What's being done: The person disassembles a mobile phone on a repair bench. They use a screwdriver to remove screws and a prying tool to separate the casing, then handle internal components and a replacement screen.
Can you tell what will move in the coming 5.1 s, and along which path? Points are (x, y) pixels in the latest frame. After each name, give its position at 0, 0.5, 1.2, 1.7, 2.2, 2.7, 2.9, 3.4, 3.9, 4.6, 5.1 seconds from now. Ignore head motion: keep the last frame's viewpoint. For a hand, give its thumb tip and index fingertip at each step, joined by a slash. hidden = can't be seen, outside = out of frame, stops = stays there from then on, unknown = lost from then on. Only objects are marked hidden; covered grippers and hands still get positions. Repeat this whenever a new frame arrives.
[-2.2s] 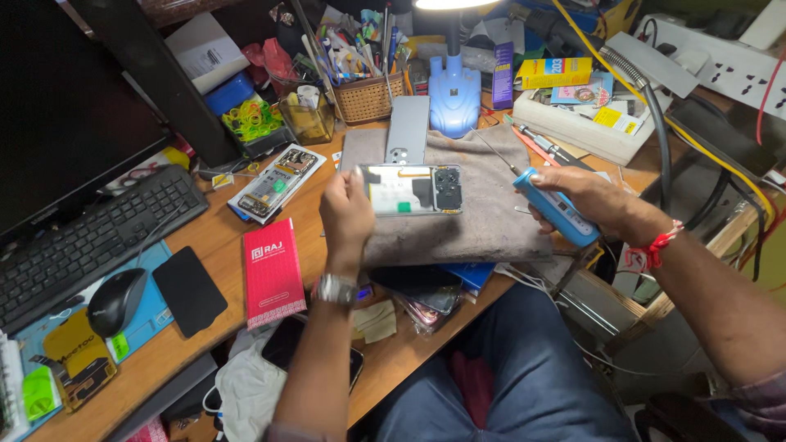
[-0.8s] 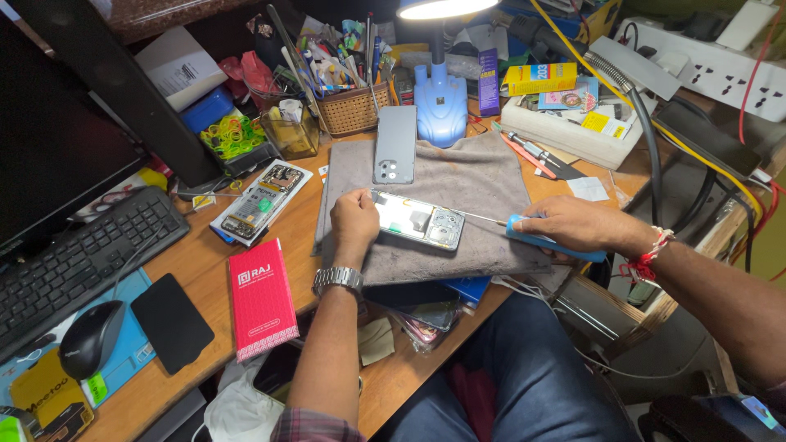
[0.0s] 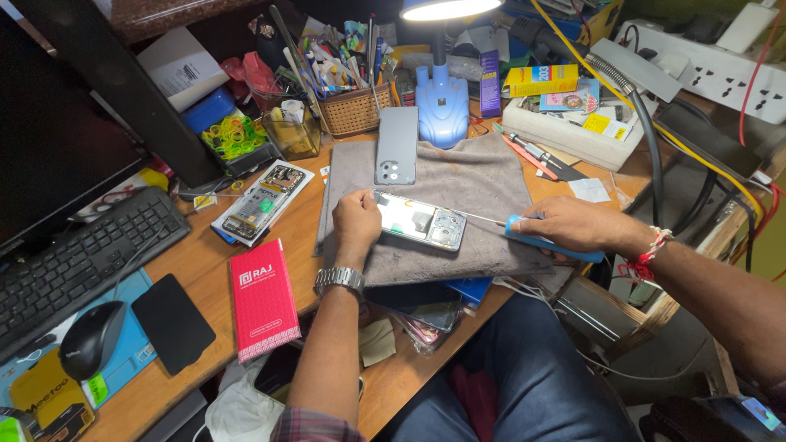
blue electric rotary tool with metal shaft: (547, 239) (545, 241) (543, 241) (545, 244) (545, 243) (544, 244) (544, 244) (543, 244) (554, 238) (531, 362) (544, 358)
left hand: (370, 194)/(372, 195) (370, 195)/(372, 195) (371, 195)/(373, 195) (371, 194)/(374, 196) (371, 195)/(372, 194) (371, 195)/(373, 194) (372, 195)/(374, 195) (372, 195)/(374, 194) (371, 193)/(372, 188) (409, 277)/(420, 282) (438, 315)/(430, 289)
right hand: (514, 224)/(529, 242) (513, 226)/(530, 245) (509, 225)/(524, 236) (512, 225)/(535, 247) (511, 227)/(534, 245) (510, 227)/(528, 243) (511, 227)/(529, 244) (510, 227)/(528, 243) (527, 212)/(534, 238) (513, 348)/(505, 360) (520, 343)/(508, 344)

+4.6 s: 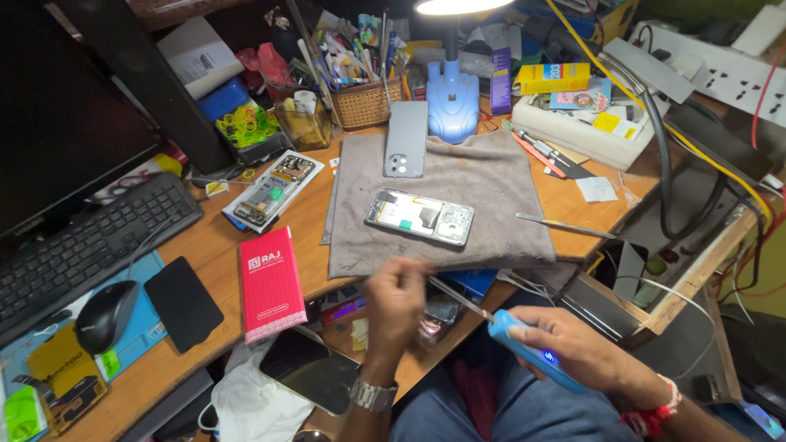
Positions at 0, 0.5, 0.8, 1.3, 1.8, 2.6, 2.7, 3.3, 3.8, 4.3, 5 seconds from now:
blue electric rotary tool with metal shaft: (533, 350) (546, 347) (544, 302) (477, 208) (476, 209) (469, 208) stops
left hand: (416, 264)/(426, 270) (443, 301)/(436, 276) (381, 239)/(377, 237) (419, 224)/(375, 198) stops
right hand: (516, 336)/(508, 348) (522, 331)/(511, 333) (513, 287)/(515, 295) (467, 214)/(485, 208) (465, 213)/(487, 214) (460, 214)/(483, 212) (460, 212)/(483, 211) (455, 212)/(481, 211) stops

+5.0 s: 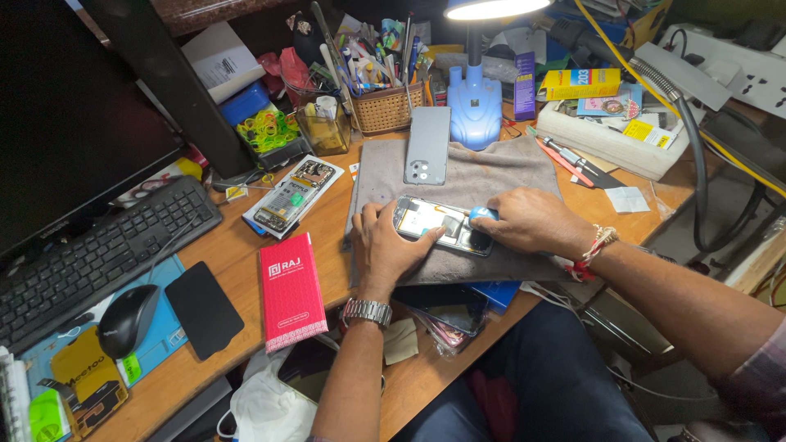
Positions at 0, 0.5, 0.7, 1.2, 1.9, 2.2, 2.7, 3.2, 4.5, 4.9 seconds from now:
blue electric rotary tool with metal shaft: (486, 217) (486, 217) (487, 218) (486, 220) (486, 221) (486, 221) (478, 226) (473, 226) (489, 225) (540, 316)
left hand: (442, 234)/(397, 204) (441, 235)/(396, 205) (441, 235)/(396, 204) (442, 234)/(396, 205) (442, 235)/(396, 205) (443, 235)/(396, 203) (438, 231)/(429, 211) (436, 232)/(429, 210) (439, 229)/(425, 210) (452, 292)/(462, 281)
right hand: (476, 224)/(500, 223) (474, 224)/(501, 223) (474, 224)/(499, 223) (474, 226)/(498, 224) (475, 228)/(500, 225) (475, 228)/(499, 225) (470, 231)/(497, 231) (464, 233)/(491, 234) (474, 228)/(495, 228) (515, 326)/(522, 310)

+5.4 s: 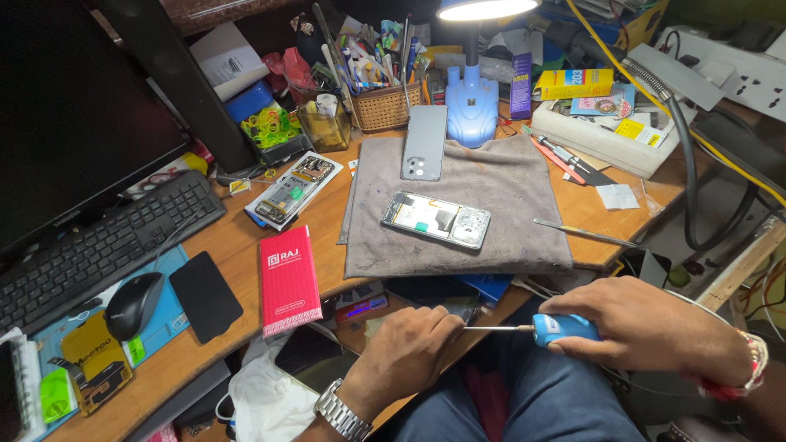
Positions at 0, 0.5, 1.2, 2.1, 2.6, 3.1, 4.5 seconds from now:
blue electric rotary tool with metal shaft: (567, 329) (594, 264) (486, 203) (481, 203) (479, 204) (476, 203) (528, 247)
left hand: (454, 343)/(454, 330) (364, 279)/(364, 274) (410, 203)/(387, 191) (418, 209)/(395, 194) (419, 208)/(395, 195) (420, 208)/(395, 194) (438, 244)/(397, 206)
right hand: (558, 349)/(543, 312) (568, 288)/(562, 249) (477, 214)/(493, 199) (472, 214)/(490, 204) (468, 215)/(489, 205) (466, 215)/(487, 205) (513, 212)/(498, 232)

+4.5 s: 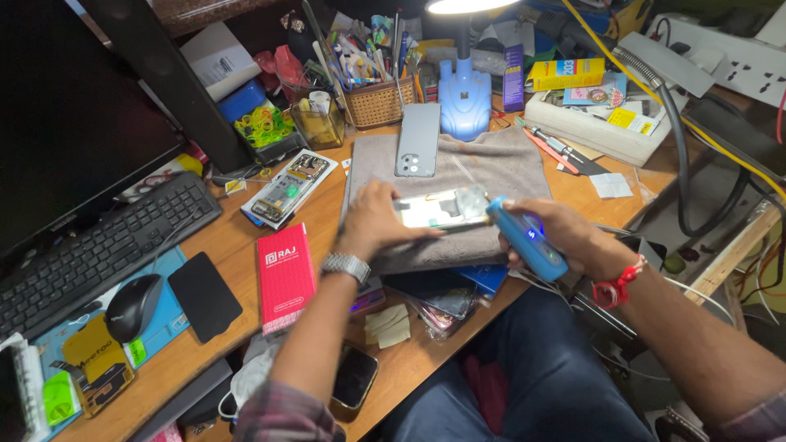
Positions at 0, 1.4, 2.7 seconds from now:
blue electric rotary tool with metal shaft: (526, 238) (498, 250) (495, 250)
right hand: (509, 204)/(495, 225) (466, 228)/(492, 251) (459, 229)/(485, 246)

